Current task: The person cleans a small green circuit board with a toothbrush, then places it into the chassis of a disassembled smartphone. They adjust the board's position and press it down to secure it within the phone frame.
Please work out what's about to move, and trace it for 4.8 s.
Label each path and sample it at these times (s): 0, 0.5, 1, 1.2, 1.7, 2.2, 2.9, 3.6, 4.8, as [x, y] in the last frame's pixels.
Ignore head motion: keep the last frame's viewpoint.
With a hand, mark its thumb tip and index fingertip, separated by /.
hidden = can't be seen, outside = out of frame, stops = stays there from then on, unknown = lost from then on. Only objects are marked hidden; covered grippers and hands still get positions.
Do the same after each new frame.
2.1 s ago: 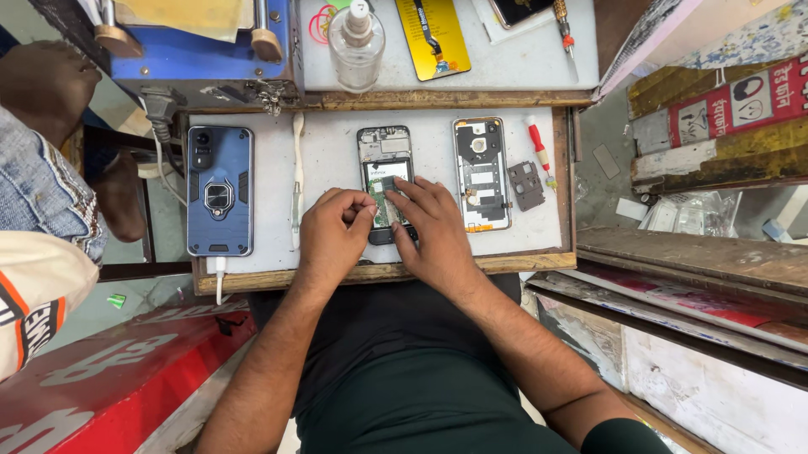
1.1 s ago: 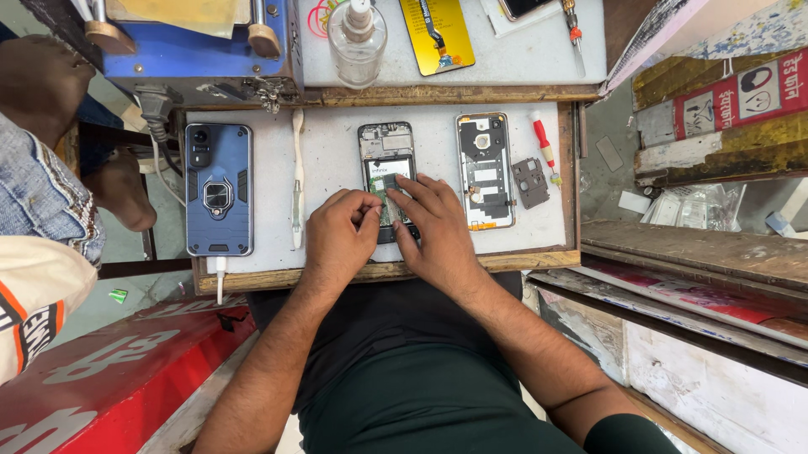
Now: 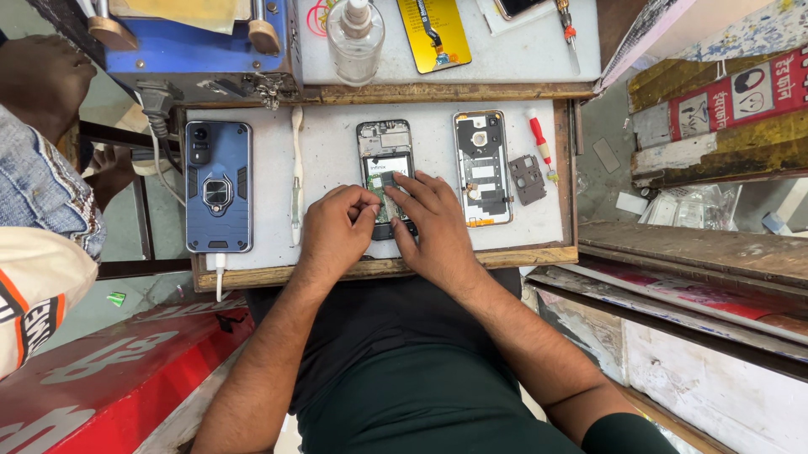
small green circuit board: [384, 195] [384, 197] [385, 196] [385, 196] [386, 201] [402, 215] [443, 285] [440, 273] [385, 201]
tiny metal blade: hidden hidden [383, 210] [370, 199] hidden hidden hidden hidden hidden
left hand: [374, 208]/[376, 205] [372, 208]/[374, 204] [375, 210]/[376, 205] [359, 206]/[368, 197] [365, 200]/[366, 191] [356, 210]/[351, 206] [419, 321]/[406, 305] [420, 311]/[411, 298] [361, 209]/[363, 199]
right hand: [395, 222]/[388, 189] [395, 223]/[388, 189] [395, 223]/[388, 189] [397, 224]/[391, 191] [394, 228]/[383, 186] [406, 213]/[417, 186] [458, 289]/[476, 250] [452, 279]/[465, 236] [390, 230]/[383, 193]

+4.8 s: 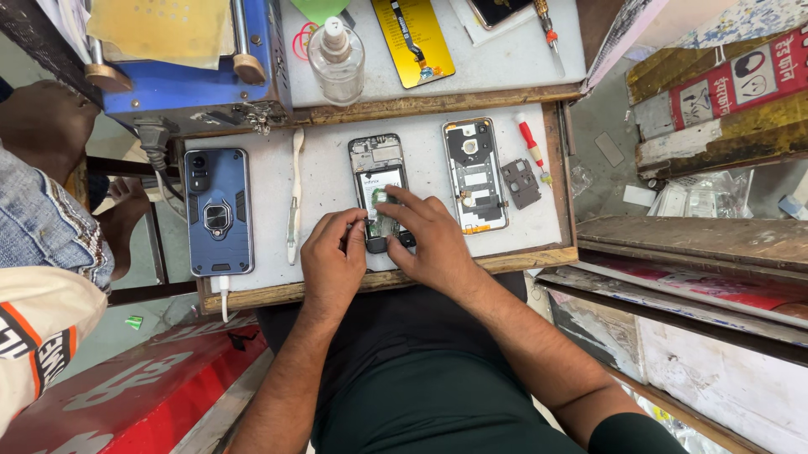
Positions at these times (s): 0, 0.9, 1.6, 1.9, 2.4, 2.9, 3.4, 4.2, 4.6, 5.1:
tiny metal blade: hidden [369, 220] hidden hidden hidden hidden hidden [383, 229] stops
left hand: [361, 223]/[362, 213] [363, 227]/[367, 213] [366, 224]/[368, 216] [366, 230]/[369, 220] [372, 236]/[372, 227] [373, 228]/[374, 216] [377, 233]/[380, 224] stops

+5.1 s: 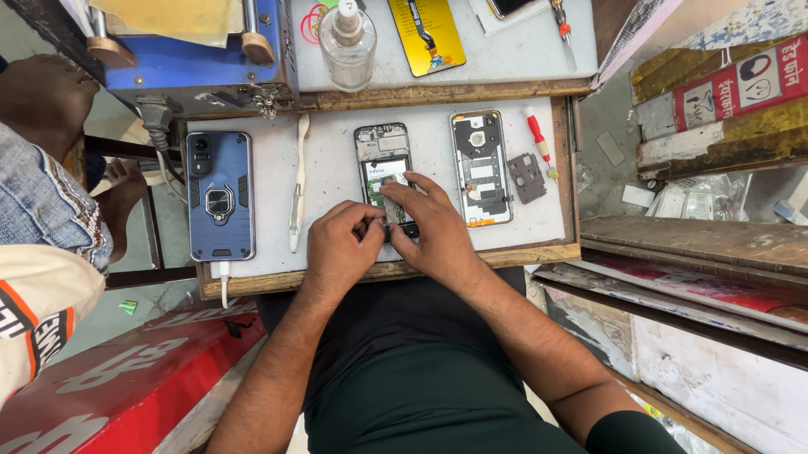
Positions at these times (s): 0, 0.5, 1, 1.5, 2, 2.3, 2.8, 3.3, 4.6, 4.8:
white toothbrush: [299, 182] [299, 182] [299, 182] [299, 182] [299, 182] [299, 182] [298, 180] [362, 240] [370, 252] [371, 240]
tiny metal blade: [385, 221] [385, 221] [386, 222] [386, 221] [367, 217] [354, 214] [332, 209] stops
left hand: [378, 221]/[379, 215] [377, 222]/[379, 215] [377, 223]/[379, 217] [379, 225]/[380, 217] [381, 226]/[379, 225] [357, 208]/[360, 197] [307, 213]/[283, 171] [362, 264]/[356, 234] [369, 287]/[366, 250] [370, 275]/[366, 241]

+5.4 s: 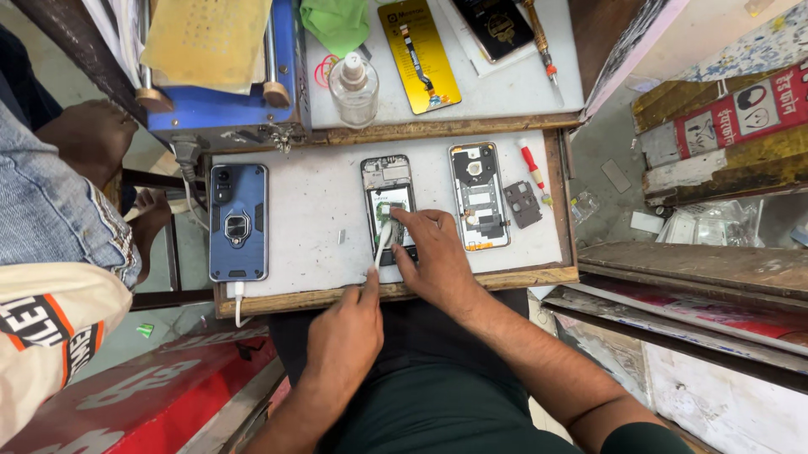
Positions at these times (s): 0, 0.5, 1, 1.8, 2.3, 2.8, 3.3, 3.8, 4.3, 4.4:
white toothbrush: [375, 270] [302, 238] [299, 226] stops
tiny metal blade: [342, 236] [342, 236] [345, 236] [350, 236] [362, 241] [370, 236] [372, 234] [370, 235] [379, 231] [381, 232]
left hand: [376, 303]/[371, 271] [315, 265]/[298, 233] [379, 255]/[371, 221] [347, 242]/[342, 236] [358, 248]/[354, 241] [368, 239]/[364, 231] [370, 240]/[366, 231] [365, 238]/[361, 231] [375, 239]/[374, 232] [375, 240]/[374, 233]
right hand: [397, 250]/[394, 209] [395, 252]/[394, 216] [396, 259]/[394, 222] [401, 256]/[393, 225] [398, 247]/[400, 232] [396, 251]/[402, 232] [396, 253]/[404, 234] [399, 256]/[395, 226] stops

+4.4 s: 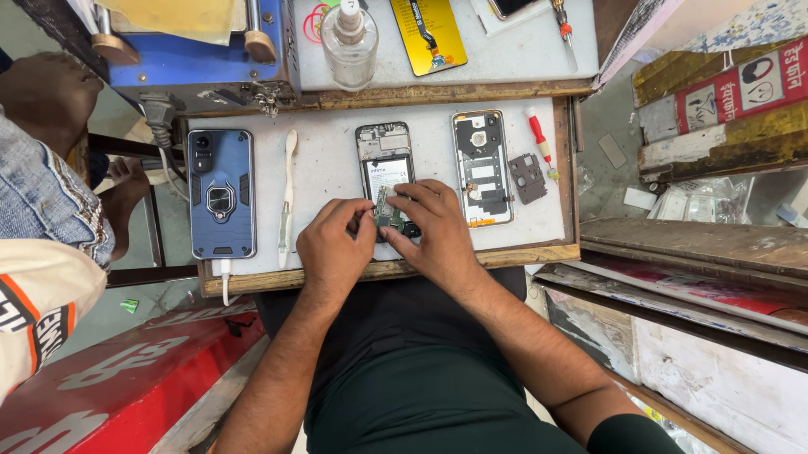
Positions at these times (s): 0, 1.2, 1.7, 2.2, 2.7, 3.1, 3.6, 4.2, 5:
left hand: [369, 214]/[368, 207] [373, 222]/[372, 214] [375, 219]/[373, 211] [373, 220]/[372, 214] [377, 219]/[374, 211] [373, 213]/[372, 209] [372, 219]/[371, 216] [373, 227]/[372, 224] [372, 218]/[372, 214]

